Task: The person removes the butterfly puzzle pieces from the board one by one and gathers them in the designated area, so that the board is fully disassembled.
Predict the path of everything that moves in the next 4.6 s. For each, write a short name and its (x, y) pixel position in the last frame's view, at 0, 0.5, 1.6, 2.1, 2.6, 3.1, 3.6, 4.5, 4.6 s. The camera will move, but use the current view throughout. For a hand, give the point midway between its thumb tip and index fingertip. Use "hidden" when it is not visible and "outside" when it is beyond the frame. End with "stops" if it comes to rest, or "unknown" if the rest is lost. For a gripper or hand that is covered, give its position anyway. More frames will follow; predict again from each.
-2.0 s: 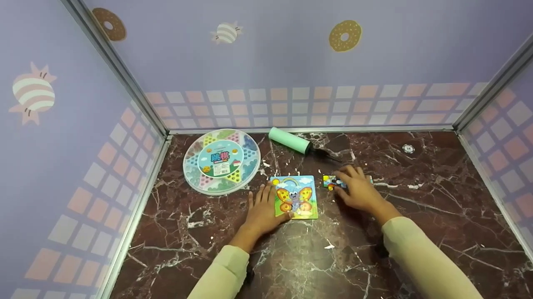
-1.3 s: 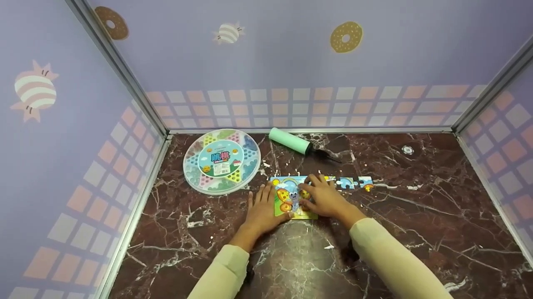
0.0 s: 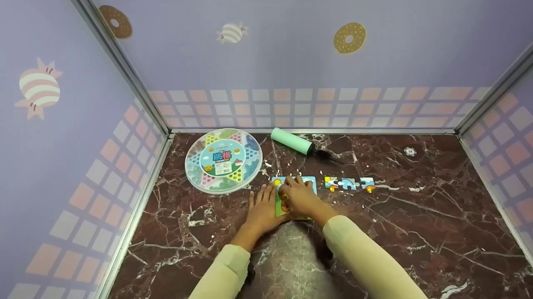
puzzle piece with yellow left wing: (281, 196) (281, 195) (282, 195) (282, 195) (281, 196) (281, 195) (281, 196) (310, 193) (313, 193)
right hand: (280, 202) (278, 198) (281, 194) (281, 196) (279, 195) (276, 198) (279, 195) (305, 191) (308, 192)

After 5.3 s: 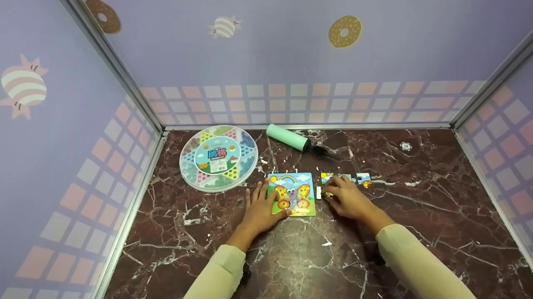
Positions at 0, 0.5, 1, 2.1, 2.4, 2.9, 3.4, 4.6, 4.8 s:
right hand: (320, 193) (327, 194) (327, 194) (327, 195) (327, 195) (324, 195) (308, 191) (288, 191) (288, 191)

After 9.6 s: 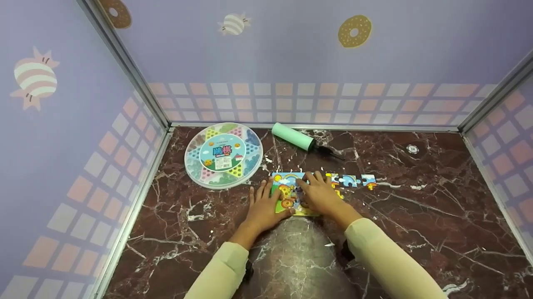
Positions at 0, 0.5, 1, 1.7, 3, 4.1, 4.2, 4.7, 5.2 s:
puzzle piece with purple butterfly body: (299, 192) (307, 192) (319, 192) (335, 191) (353, 195) stops
right hand: (295, 187) (304, 185) (315, 184) (330, 185) (350, 192) stops

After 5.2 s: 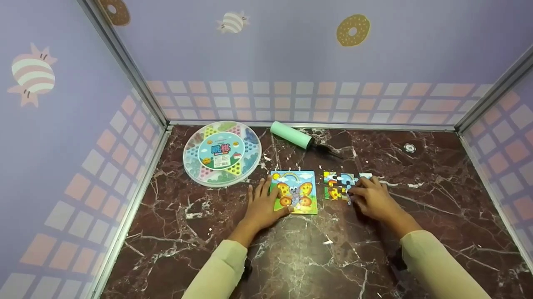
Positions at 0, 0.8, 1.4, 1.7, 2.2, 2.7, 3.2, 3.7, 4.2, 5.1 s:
right hand: (346, 191) (343, 191) (318, 188) (308, 188) (298, 190) stops

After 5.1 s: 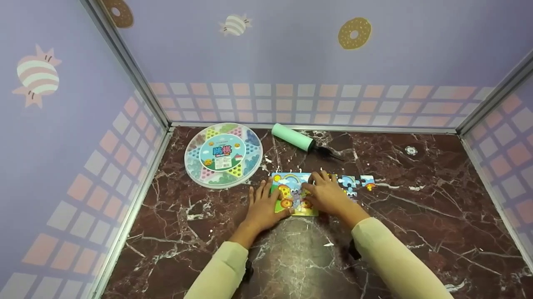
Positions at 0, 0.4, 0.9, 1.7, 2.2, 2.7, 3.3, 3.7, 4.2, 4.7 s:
puzzle piece with yellow right wing: (306, 191) (311, 190) (319, 190) (332, 190) (345, 191) (357, 193) (368, 194) (371, 196) stops
right hand: (300, 191) (304, 188) (315, 191) (327, 189) (338, 189) (349, 190) (361, 193) (366, 195) stops

